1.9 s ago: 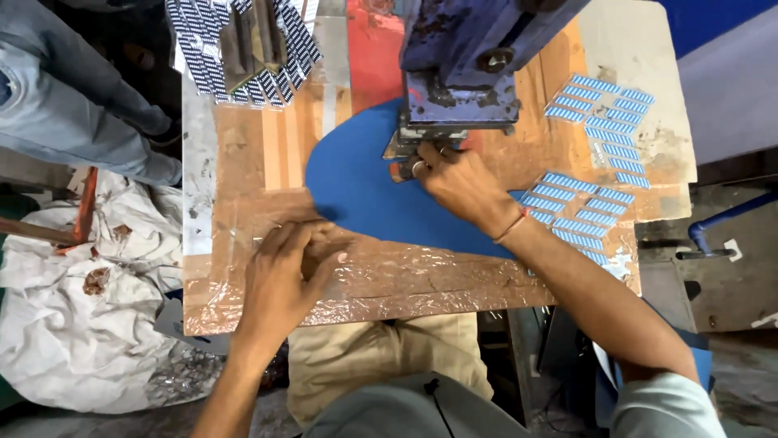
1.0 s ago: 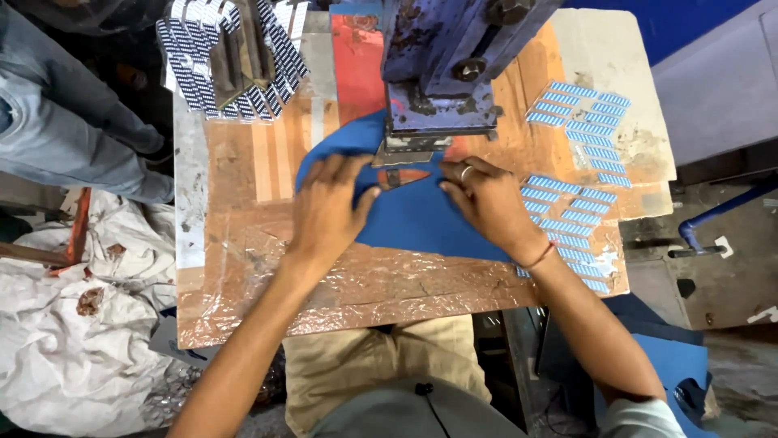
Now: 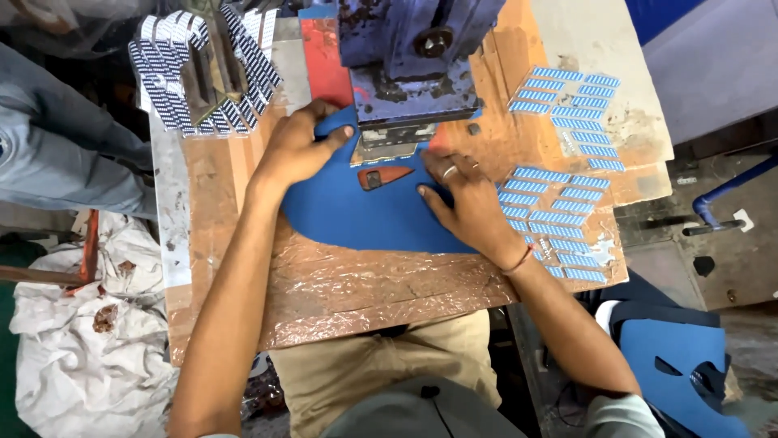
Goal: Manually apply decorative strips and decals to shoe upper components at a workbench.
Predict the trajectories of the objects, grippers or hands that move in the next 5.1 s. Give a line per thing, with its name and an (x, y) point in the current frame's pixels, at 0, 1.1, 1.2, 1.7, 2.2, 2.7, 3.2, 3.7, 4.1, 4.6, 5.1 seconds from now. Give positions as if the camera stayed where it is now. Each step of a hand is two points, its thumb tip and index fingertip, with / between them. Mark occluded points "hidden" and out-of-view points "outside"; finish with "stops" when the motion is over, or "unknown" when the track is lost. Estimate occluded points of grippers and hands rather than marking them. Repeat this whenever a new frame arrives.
blue shoe upper with striped decal: (379, 207) (351, 300) (352, 302) (350, 306) (348, 304) (351, 303) (352, 298) (352, 301) (357, 298) (355, 305) (353, 306)
left hand: (347, 135)/(335, 120) (308, 270)/(307, 254) (307, 269)/(309, 257) (303, 261)/(310, 258) (305, 277)/(307, 234) (303, 277)/(297, 226) (306, 277)/(302, 231) (309, 275)/(301, 231) (313, 276)/(308, 241) (313, 269)/(312, 241) (305, 266)/(302, 234)
right hand: (425, 189)/(427, 164) (352, 259)/(339, 235) (336, 257)/(321, 236) (318, 261)/(317, 254) (316, 265)/(301, 251) (318, 265)/(308, 248) (340, 216)/(345, 203) (325, 284)/(311, 257) (356, 193)/(360, 185) (329, 276)/(314, 255) (321, 261)/(322, 252)

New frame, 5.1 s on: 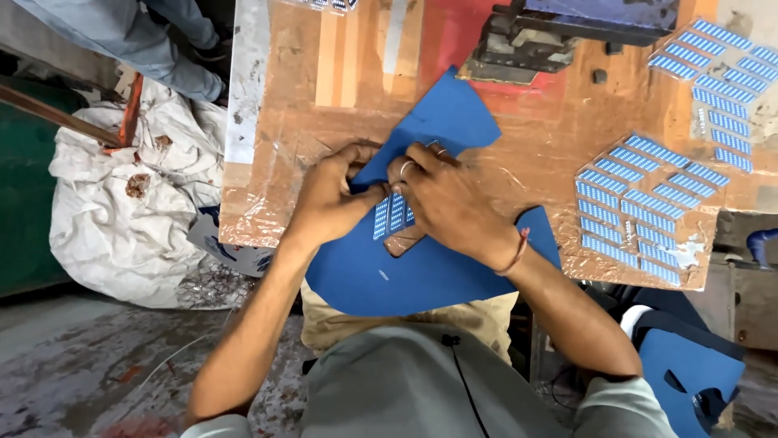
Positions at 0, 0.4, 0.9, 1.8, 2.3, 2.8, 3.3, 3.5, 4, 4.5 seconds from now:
blue shoe upper with striped decal: (411, 246) (412, 246) (417, 245) (418, 242) (416, 241) (425, 249) (419, 247) (420, 246) (427, 236) (424, 239)
left hand: (381, 190)/(386, 155) (402, 205)/(393, 156) (399, 201)/(396, 160) (400, 191)/(396, 170) (404, 188)/(402, 155) (410, 203)/(406, 175) (412, 199)/(408, 166) (415, 201)/(408, 161) (410, 192)/(406, 161) (419, 188)/(410, 141)
right hand: (403, 191)/(406, 181) (414, 187)/(402, 177) (422, 173)/(420, 168) (434, 204)/(433, 191) (420, 181)/(411, 162) (469, 133)/(463, 122) (428, 192)/(421, 184) (431, 182)/(435, 173) (471, 334)/(470, 322) (442, 177)/(432, 155)

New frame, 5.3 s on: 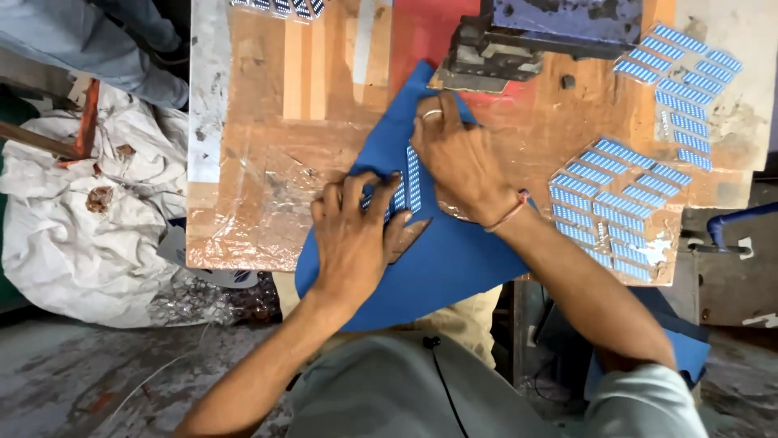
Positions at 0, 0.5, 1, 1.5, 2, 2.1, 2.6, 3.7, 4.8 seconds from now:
blue shoe upper with striped decal: (408, 246) (409, 258) (409, 249) (376, 259) (376, 232) (380, 224) (396, 205) (389, 112) (251, 178)
left hand: (406, 216)/(396, 178) (405, 216)/(405, 173) (391, 212)/(360, 135) (352, 233)/(357, 190) (325, 216)/(334, 191) (316, 206)/(328, 184) (341, 206)/(355, 173) (303, 90)/(325, 79) (222, 176)/(200, 139)
right hand: (420, 127)/(433, 119) (473, 217)/(482, 214) (457, 319)/(456, 300) (436, 268)/(444, 255) (507, 235)/(528, 217) (509, 243)/(534, 211) (447, 188)/(422, 183) (450, 173)/(462, 133) (596, 187)/(607, 160)

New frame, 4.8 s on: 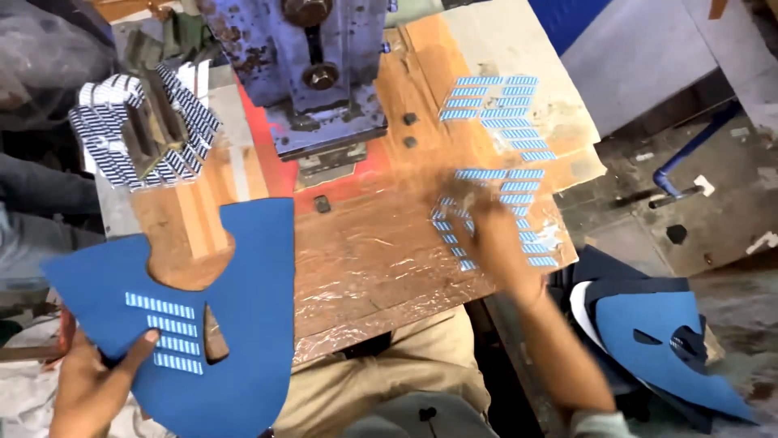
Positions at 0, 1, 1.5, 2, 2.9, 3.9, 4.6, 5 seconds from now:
blue shoe upper with striped decal: (194, 322) (200, 329) (199, 341) (199, 352) stops
plain blue shoe upper: (656, 341) (656, 341) (656, 341) (681, 365) (389, 322) (351, 237) (355, 246) (350, 248)
left hand: (152, 333)/(127, 310) (343, 242)/(328, 206) unknown
right hand: (443, 212)/(440, 191) (437, 191)/(432, 173) (607, 301)/(627, 294) (616, 377)/(644, 365) (395, 400)/(391, 365) (387, 212)/(402, 158) (406, 174)/(404, 168) (413, 178)/(408, 170)

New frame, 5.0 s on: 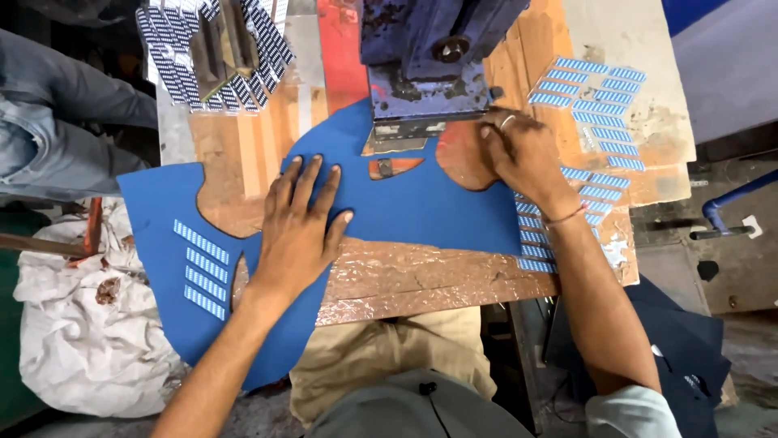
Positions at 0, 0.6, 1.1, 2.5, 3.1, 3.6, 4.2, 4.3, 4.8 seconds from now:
blue shoe upper with striped decal: (229, 270) (229, 280) (267, 270) (245, 293) stops
clear sheet of blue striped decals: (596, 107) (596, 107) (596, 107) (474, 184) (525, 194) (463, 193) (458, 146) (457, 140) (460, 151)
left hand: (349, 218)/(334, 171) (280, 326)/(276, 306) (337, 250)/(331, 212) (432, 202)/(406, 144) (374, 171)/(361, 134) (374, 189)/(368, 141) (368, 171)/(357, 109) (371, 170)/(360, 109) (366, 163)/(368, 126)
right hand: (489, 133)/(485, 123) (577, 302)/(566, 282) (635, 165)/(665, 135) (526, 184)/(526, 175) (552, 201)/(548, 190) (495, 228)/(497, 204) (493, 156)/(516, 103) (492, 152)/(515, 99) (490, 147)/(507, 100)

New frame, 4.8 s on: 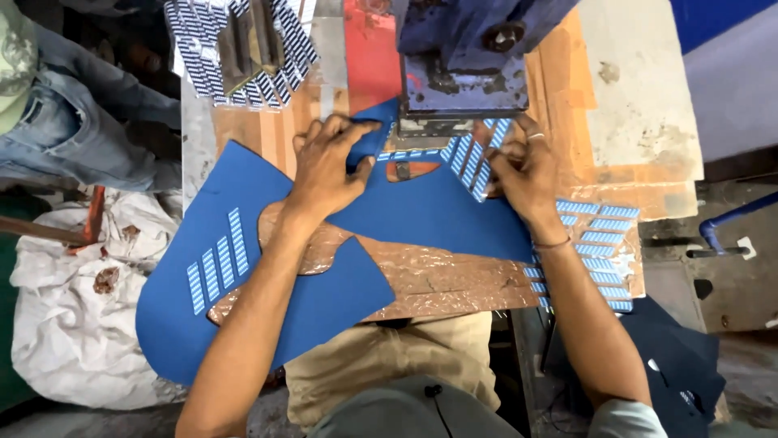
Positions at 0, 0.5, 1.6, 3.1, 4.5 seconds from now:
clear sheet of blue striped decals: (462, 156) (467, 157) (466, 156) (472, 147) (489, 150)
left hand: (370, 161)/(375, 124) (369, 153)/(378, 132) (367, 153)/(375, 132) (366, 151)/(375, 121) (360, 273)/(350, 256)
right hand: (493, 153)/(512, 108) (491, 151)/(513, 112) (492, 152)/(513, 109) (496, 157)/(511, 119) (408, 334)/(416, 336)

